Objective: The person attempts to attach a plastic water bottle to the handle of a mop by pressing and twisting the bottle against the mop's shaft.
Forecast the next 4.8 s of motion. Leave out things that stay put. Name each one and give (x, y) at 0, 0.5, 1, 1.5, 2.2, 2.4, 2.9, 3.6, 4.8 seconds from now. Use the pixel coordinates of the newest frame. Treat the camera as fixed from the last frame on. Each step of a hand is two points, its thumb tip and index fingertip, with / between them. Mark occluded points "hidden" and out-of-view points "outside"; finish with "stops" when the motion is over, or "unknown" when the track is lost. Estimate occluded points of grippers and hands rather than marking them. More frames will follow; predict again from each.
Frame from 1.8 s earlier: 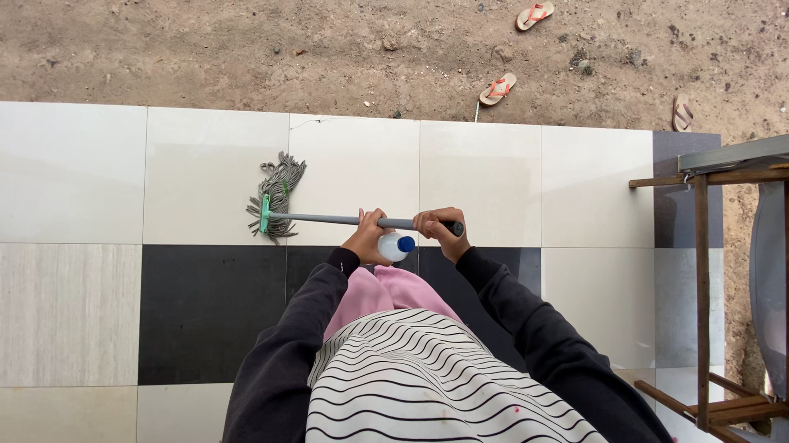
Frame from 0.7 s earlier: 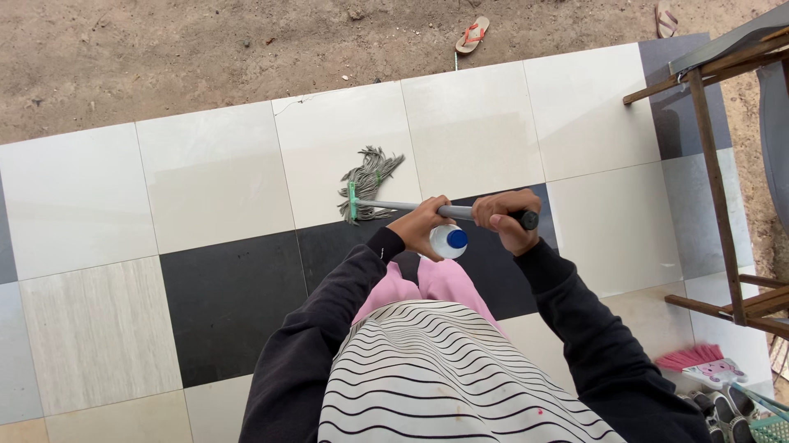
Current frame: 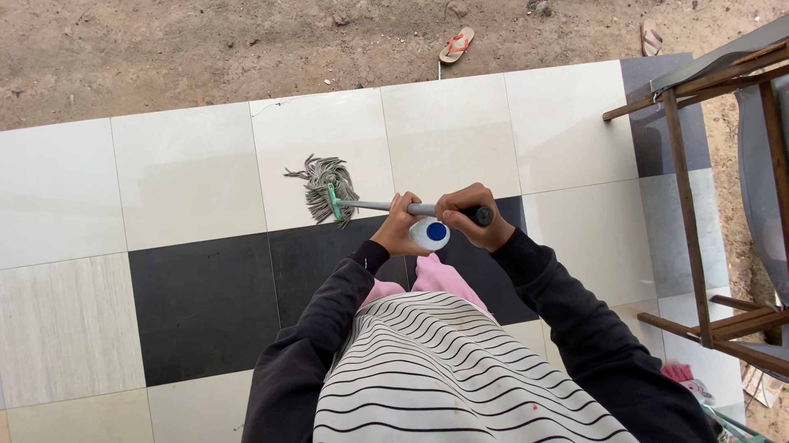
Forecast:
string mop with grey handle: (382, 206) (430, 176) (437, 154) (440, 141) (438, 138) (439, 136) (432, 131) (426, 115) (406, 114)
clear plastic water bottle: (428, 234) (482, 191) (482, 165) (475, 168) (470, 162) (471, 161) (473, 152) (471, 133) (520, 137)
blue bottle cap: (436, 230) (486, 181) (485, 140) (470, 144) (466, 135) (468, 136) (468, 125) (460, 101) (432, 113)
left hand: (430, 254)/(428, 224) (488, 209)/(481, 175) (491, 178)/(480, 131) (477, 154)/(475, 127) (477, 139)/(470, 122) (475, 143)/(469, 128) (482, 130)/(462, 120) (480, 95)/(451, 104) (450, 115)/(427, 113)
right hand: (447, 214)/(462, 224) (515, 219)/(523, 140) (462, 186)/(486, 141) (461, 189)/(476, 142) (453, 179)/(474, 135) (455, 180)/(474, 138) (455, 172)/(480, 130) (457, 152)/(482, 113) (505, 141)/(535, 110)

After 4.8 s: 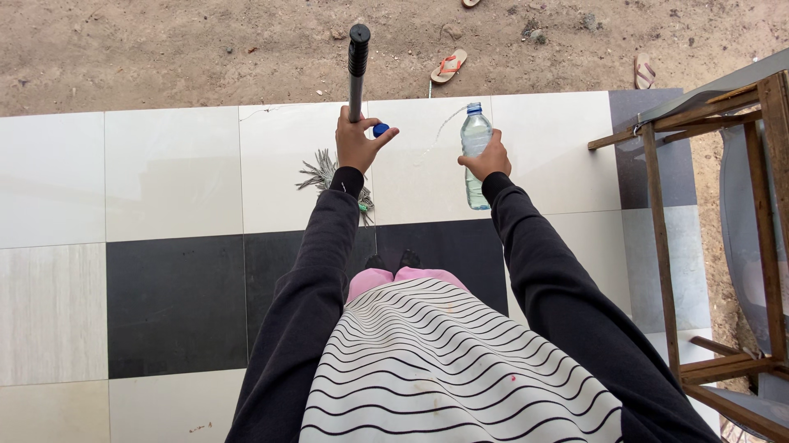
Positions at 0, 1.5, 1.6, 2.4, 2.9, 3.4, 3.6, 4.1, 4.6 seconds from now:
string mop with grey handle: (355, 129) (359, 129) (361, 127) (361, 135) (384, 147) (383, 151) (400, 155) (462, 181) (514, 190)
clear plastic water bottle: (477, 158) (399, 161) (402, 166) (395, 160) (406, 185) (390, 189) (404, 192) (480, 198) (533, 216)
blue bottle cap: (381, 129) (379, 123) (379, 119) (367, 138) (384, 151) (391, 165) (409, 170) (490, 191) (546, 210)
left hand: (398, 132)/(377, 129) (398, 115)/(382, 125) (397, 113)/(387, 125) (391, 133)/(391, 129) (409, 160)/(395, 142) (417, 170)/(400, 171) (434, 174)/(417, 173) (512, 201)/(493, 198) (565, 227)/(546, 215)
right hand: (462, 161)/(492, 132) (387, 182)/(403, 138) (388, 184)/(401, 139) (393, 186)/(395, 140) (401, 204)/(396, 156) (400, 133)/(397, 99) (407, 96)/(426, 118) (506, 138)/(517, 167) (620, 168)/(614, 191)

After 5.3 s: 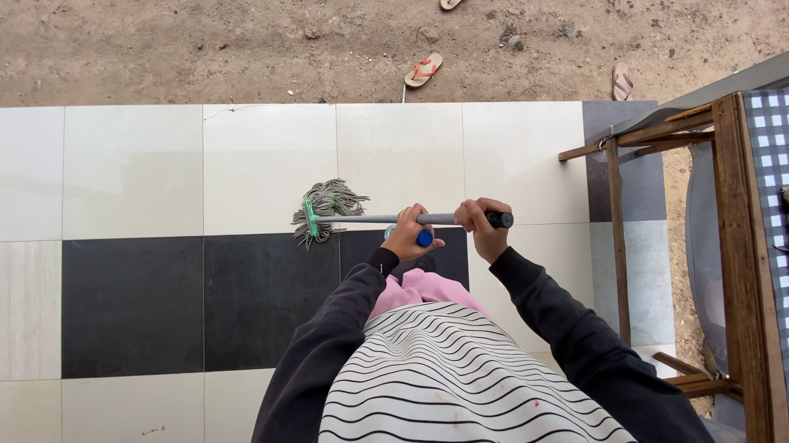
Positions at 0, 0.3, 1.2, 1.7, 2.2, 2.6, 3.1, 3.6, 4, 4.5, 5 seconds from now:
string mop with grey handle: (376, 219) (474, 202) (440, 180) (396, 133) (477, 102) (473, 96) (416, 101) (336, 122) (359, 151) (489, 170) (528, 192)
clear plastic water bottle: (407, 237) (502, 232) (466, 214) (425, 157) (482, 130) (489, 117) (439, 124) (360, 146) (386, 185) (507, 196) (569, 206)
blue bottle cap: (424, 237) (517, 229) (480, 194) (433, 135) (489, 106) (502, 97) (450, 105) (368, 128) (396, 163) (519, 167) (594, 179)
left hand: (446, 247)/(429, 238) (536, 247)/(520, 235) (498, 201)/(481, 198) (455, 137)/(440, 134) (506, 108)/(502, 101) (524, 96)/(512, 91) (472, 106)/(463, 98) (388, 130)/(378, 126) (418, 166)/(409, 163) (546, 172)/(536, 168) (615, 190)/(603, 189)
right hand: (475, 198)/(482, 224) (603, 179)/(600, 213) (587, 166)/(582, 189) (488, 78)/(489, 105) (517, 41)/(516, 73) (550, 23)/(547, 55) (495, 43)/(495, 75) (396, 88)/(404, 112) (433, 137)/(441, 162) (580, 125)/(589, 157) (704, 146)/(703, 173)

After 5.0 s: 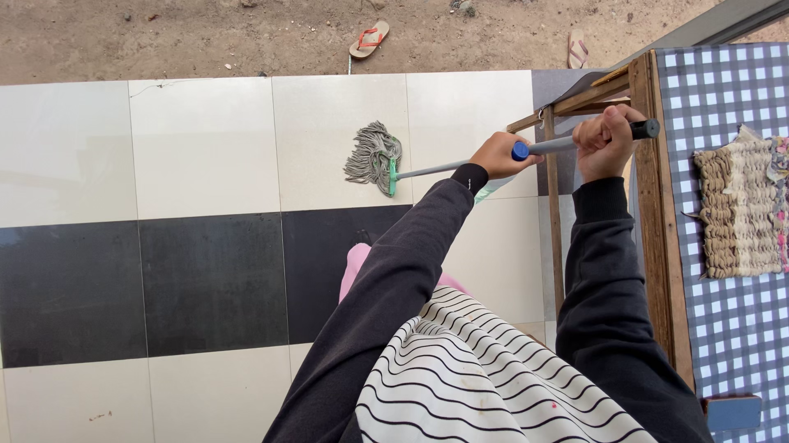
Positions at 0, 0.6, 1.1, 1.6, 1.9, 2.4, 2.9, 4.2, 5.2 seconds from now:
string mop with grey handle: (450, 166) (366, 187) (443, 157) (464, 148) (447, 147) (356, 131) (325, 118) (359, 95) (412, 114)
clear plastic water bottle: (497, 180) (405, 213) (465, 190) (480, 181) (467, 176) (385, 152) (348, 143) (372, 117) (421, 146)
blue bottle cap: (520, 150) (417, 183) (484, 157) (505, 155) (491, 150) (399, 121) (351, 109) (386, 87) (436, 111)
left hand: (539, 161)/(530, 160) (440, 191)/(432, 189) (503, 170)/(500, 163) (524, 172)/(516, 163) (511, 167)/(504, 159) (419, 134)/(414, 127) (373, 113)/(368, 110) (410, 102)/(401, 97) (460, 121)/(455, 116)
right hand: (610, 107)/(612, 137) (478, 160)/(488, 181) (589, 150)/(567, 163) (597, 164)/(574, 168) (586, 156)/(561, 160) (477, 93)/(461, 109) (383, 51)/(389, 83) (427, 40)/(439, 67) (472, 70)/(486, 98)

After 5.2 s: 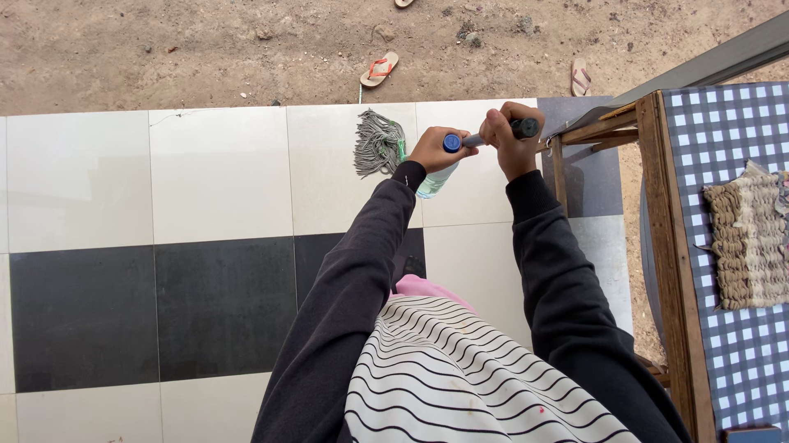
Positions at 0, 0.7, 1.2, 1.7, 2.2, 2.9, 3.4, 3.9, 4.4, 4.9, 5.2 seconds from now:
string mop with grey handle: (429, 148) (375, 189) (424, 189) (448, 174) (467, 165) (471, 159) (470, 160) (475, 153) (481, 150) (467, 146) (456, 153)
clear plastic water bottle: (436, 176) (396, 214) (430, 218) (454, 201) (486, 188) (508, 168) (505, 166) (509, 164) (514, 158) (535, 168) (546, 166)
blue bottle cap: (451, 143) (410, 180) (429, 188) (452, 175) (476, 165) (515, 145) (505, 133) (510, 128) (516, 123) (492, 113) (479, 131)
left hand: (475, 153)/(470, 147) (433, 193)/(423, 184) (451, 196)/(438, 196) (478, 172)/(462, 176) (502, 159)/(487, 161) (513, 166)/(514, 134) (499, 148)/(506, 122) (514, 151)/(522, 129) (519, 146)/(525, 115) (500, 127)/(492, 111) (488, 142)/(480, 122)
right hand: (491, 109)/(505, 136) (465, 160)/(476, 185) (454, 178)/(469, 196) (439, 241)/(471, 188) (461, 203)/(484, 164) (489, 185)/(506, 143) (484, 175)/(508, 140) (491, 179)/(515, 143) (492, 167)/(526, 137) (516, 167)/(551, 143) (529, 165)/(560, 142)

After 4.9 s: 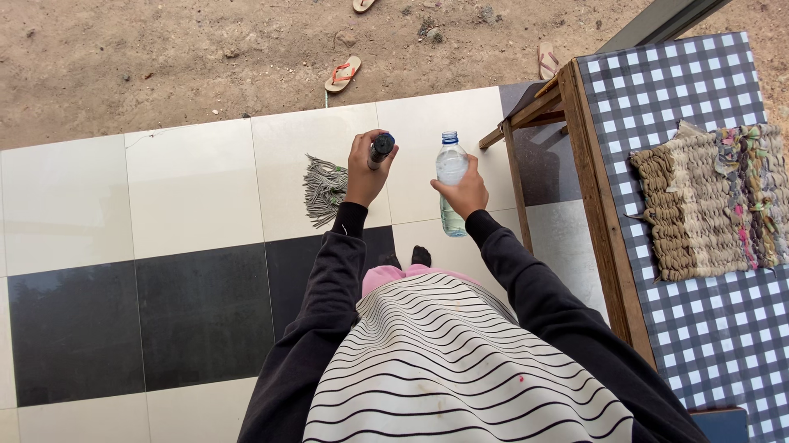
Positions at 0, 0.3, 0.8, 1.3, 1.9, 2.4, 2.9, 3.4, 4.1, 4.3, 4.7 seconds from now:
string mop with grey handle: (366, 170) (355, 178) (352, 184) (370, 176) (373, 174) (379, 171) (370, 176) (371, 184) (385, 164) (390, 168) (392, 159)
clear plastic water bottle: (452, 182) (473, 177) (476, 166) (438, 170) (424, 172) (420, 169) (424, 198) (426, 217) (419, 180) (420, 179) (419, 164)
blue bottle cap: (386, 135) (375, 154) (368, 159) (388, 157) (411, 155) hidden hidden hidden (418, 160) (415, 169) (416, 145)
left hand: (397, 148)/(385, 134) (386, 164)/(375, 146) (377, 169)/(371, 147) (410, 164)/(404, 146) (411, 161)/(404, 151) (404, 146)/(393, 144) (398, 153)/(386, 159) (401, 167)/(394, 168) (402, 163)/(397, 138) (375, 206)/(358, 189) (386, 293)/(378, 311)
right hand: (433, 183)/(466, 156) (455, 178)/(484, 153) (458, 166)/(491, 140) (423, 185)/(447, 148) (419, 195)/(428, 151) (412, 191)/(424, 145) (414, 211)/(404, 163) (433, 216)/(395, 208) (420, 214)/(396, 161) (418, 214)/(395, 160) (410, 198)/(399, 132)

